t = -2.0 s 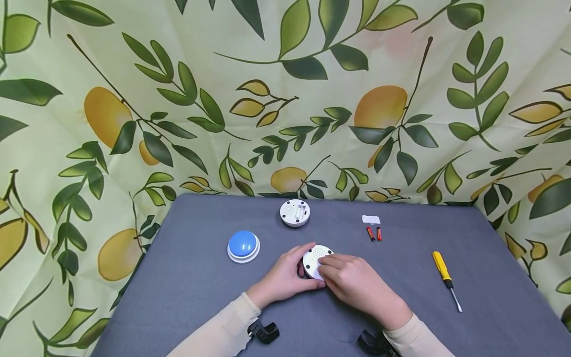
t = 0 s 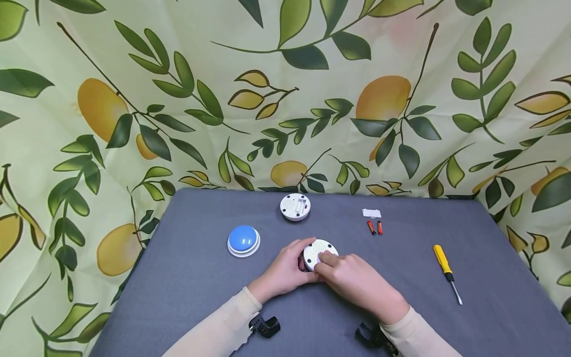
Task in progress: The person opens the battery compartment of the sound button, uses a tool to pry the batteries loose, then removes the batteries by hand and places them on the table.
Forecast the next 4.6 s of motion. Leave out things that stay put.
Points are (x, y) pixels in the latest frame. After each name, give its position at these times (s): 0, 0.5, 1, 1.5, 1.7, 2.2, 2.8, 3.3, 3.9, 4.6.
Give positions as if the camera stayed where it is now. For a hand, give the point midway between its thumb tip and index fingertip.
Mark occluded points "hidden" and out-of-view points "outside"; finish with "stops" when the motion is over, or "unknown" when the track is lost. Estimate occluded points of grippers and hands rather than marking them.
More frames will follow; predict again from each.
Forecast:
white battery cover: hidden hidden hidden (322, 258) (332, 236) (390, 209) (399, 216) stops
yellow-handled screwdriver: (447, 271) (447, 271) (447, 271) (447, 271) (447, 271) (447, 271) (447, 271) (447, 271) (450, 273) (353, 247)
right hand: (325, 278) (325, 277) (325, 274) (325, 264) (339, 247) (395, 214) (406, 218) (402, 218) (446, 268) (359, 245)

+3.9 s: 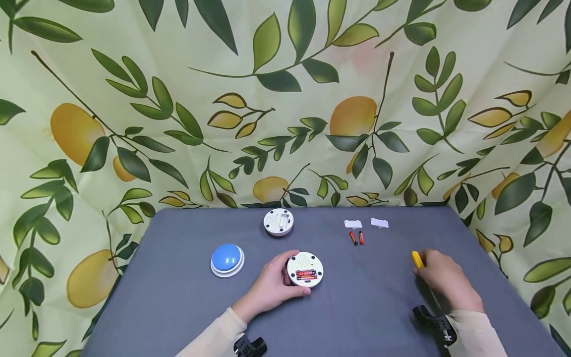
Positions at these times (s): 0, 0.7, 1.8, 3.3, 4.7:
yellow-handled screwdriver: (426, 276) (333, 256) (334, 258) (342, 258) (331, 257)
red and black battery: (306, 278) (306, 277) (306, 278) (307, 275) (310, 260)
right hand: (423, 271) (340, 254) (337, 259) (345, 253) (334, 257)

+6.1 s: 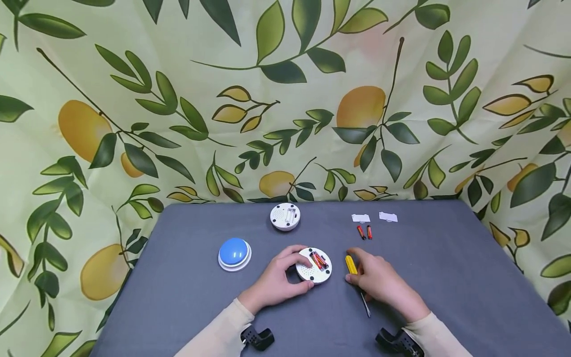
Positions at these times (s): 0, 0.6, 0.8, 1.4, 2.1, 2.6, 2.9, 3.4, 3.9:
red and black battery: (320, 260) (323, 263) (324, 263) (327, 254) (388, 233) stops
right hand: (350, 268) (323, 268) (324, 270) (334, 255) (391, 235) (389, 238) (389, 234) (324, 263) (318, 271)

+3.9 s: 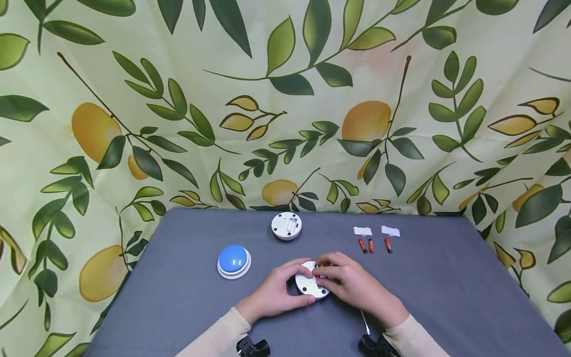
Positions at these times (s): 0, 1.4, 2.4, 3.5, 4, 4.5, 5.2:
white round sound button with dark dome: (311, 281) (315, 280) (315, 280) (314, 279) (314, 278) (314, 278) (323, 255)
red and black battery: hidden (349, 249) (396, 246) hidden (397, 245) stops
left hand: (317, 292) (317, 293) (316, 292) (315, 291) (316, 290) (316, 290) (326, 264)
right hand: (318, 282) (352, 254) (401, 248) (393, 235) (331, 269) (318, 287) (326, 263)

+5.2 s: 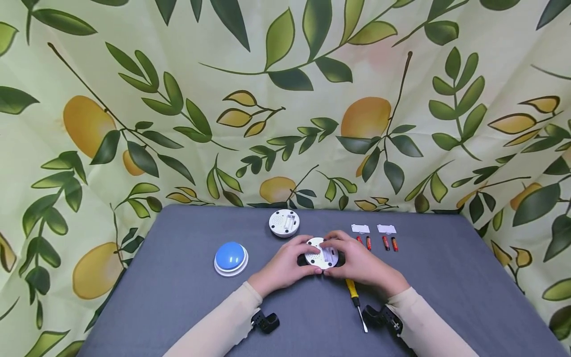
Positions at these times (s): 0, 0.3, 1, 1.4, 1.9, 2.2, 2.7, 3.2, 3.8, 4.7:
white round sound button with dark dome: (321, 254) (325, 236) (320, 222) stops
blue and white sound button: (231, 258) (231, 258) (231, 258) (231, 258) (231, 258) (234, 259) (233, 258) (230, 259) (258, 270) (311, 293)
left hand: (324, 263) (328, 243) (324, 236) (315, 268) (250, 256) (247, 259) (238, 258) (232, 261) (260, 273) (314, 294)
right hand: (324, 262) (326, 243) (323, 229) (337, 242) (348, 284) (348, 285) (299, 264) (240, 257) (264, 269) (313, 296)

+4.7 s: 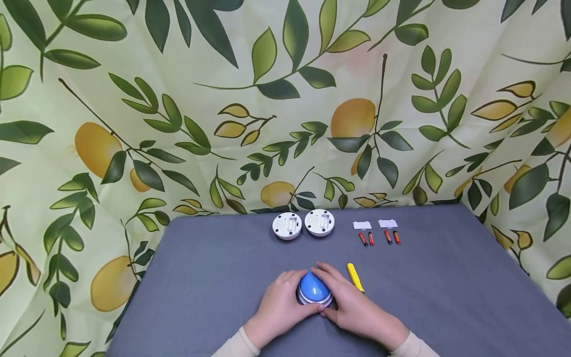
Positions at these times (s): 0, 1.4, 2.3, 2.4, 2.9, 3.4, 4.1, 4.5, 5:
right hand: (317, 293) (322, 270) (358, 285) (358, 287) (356, 287) (329, 278) (320, 296) (320, 299) (319, 302)

